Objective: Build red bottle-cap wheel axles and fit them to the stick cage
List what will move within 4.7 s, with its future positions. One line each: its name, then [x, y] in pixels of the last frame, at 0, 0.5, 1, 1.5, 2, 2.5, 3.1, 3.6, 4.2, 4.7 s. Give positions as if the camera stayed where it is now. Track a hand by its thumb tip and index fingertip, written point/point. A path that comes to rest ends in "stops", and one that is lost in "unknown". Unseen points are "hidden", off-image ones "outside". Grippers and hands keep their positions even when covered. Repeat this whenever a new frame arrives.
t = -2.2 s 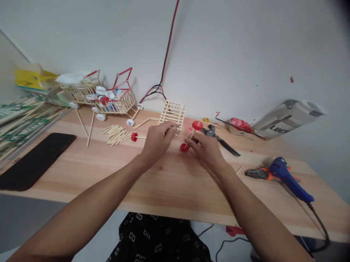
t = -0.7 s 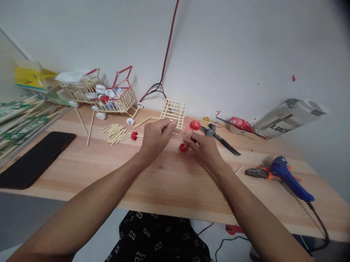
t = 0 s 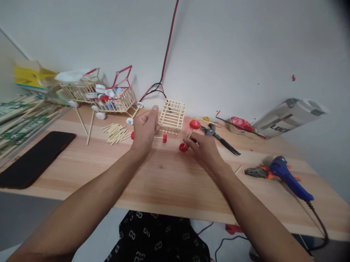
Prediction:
left hand: [160, 105]/[150, 125] [157, 104]/[149, 125] [158, 104]/[150, 125] [161, 107]/[156, 126] [164, 109]/[160, 127] [164, 108]/[160, 126] [164, 108]/[160, 126] [164, 109]/[162, 127] [166, 110]/[164, 128] [167, 110]/[164, 129]

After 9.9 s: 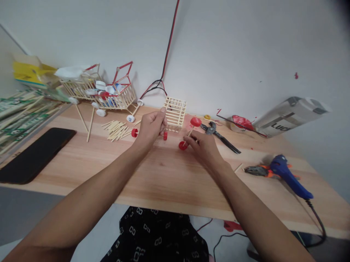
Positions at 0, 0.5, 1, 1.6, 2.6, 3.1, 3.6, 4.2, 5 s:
left hand: [168, 107]/[165, 124] [168, 106]/[165, 124] [167, 106]/[165, 124] [168, 106]/[165, 124] [168, 106]/[164, 124] [167, 106]/[164, 123] [167, 106]/[164, 123] [167, 106]/[164, 123] [173, 115]/[172, 128]

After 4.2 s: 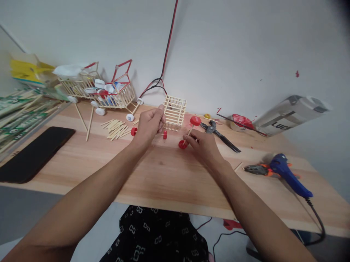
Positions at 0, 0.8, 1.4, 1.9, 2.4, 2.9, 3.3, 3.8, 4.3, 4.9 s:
wooden axle with two red bottle-cap wheels: [189, 132] [193, 130] [203, 124] [197, 128] [195, 129] [188, 134] stops
left hand: [167, 104]/[164, 122] [173, 114]/[171, 127] [187, 145]/[189, 134] [188, 141]/[192, 139] [182, 146]/[190, 137] [182, 149]/[181, 148] [182, 149]/[179, 149] [182, 149]/[181, 148] [181, 150]/[183, 145] [181, 149]/[183, 145]
right hand: [185, 137]/[187, 144] [188, 134]/[190, 142] [196, 128]/[197, 136] [190, 133]/[191, 139] [188, 133]/[192, 141] [185, 138]/[188, 145] stops

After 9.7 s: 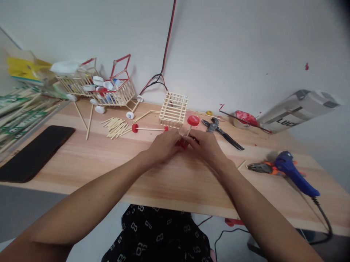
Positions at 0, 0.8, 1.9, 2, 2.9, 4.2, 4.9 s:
wooden axle with two red bottle-cap wheels: [188, 132] [188, 132] [188, 132] [188, 132] [189, 132] [203, 123] [208, 121]
left hand: [183, 146]/[185, 144] [183, 146]/[184, 145] [183, 146]/[186, 144] [183, 146]/[186, 144] [179, 147]/[186, 144] [161, 112]/[166, 110] [155, 108]/[161, 106]
right hand: [184, 137]/[189, 145] [184, 137]/[190, 145] [184, 137]/[190, 145] [184, 137]/[190, 145] [186, 136]/[191, 143] [204, 118]/[203, 127] [206, 116]/[207, 130]

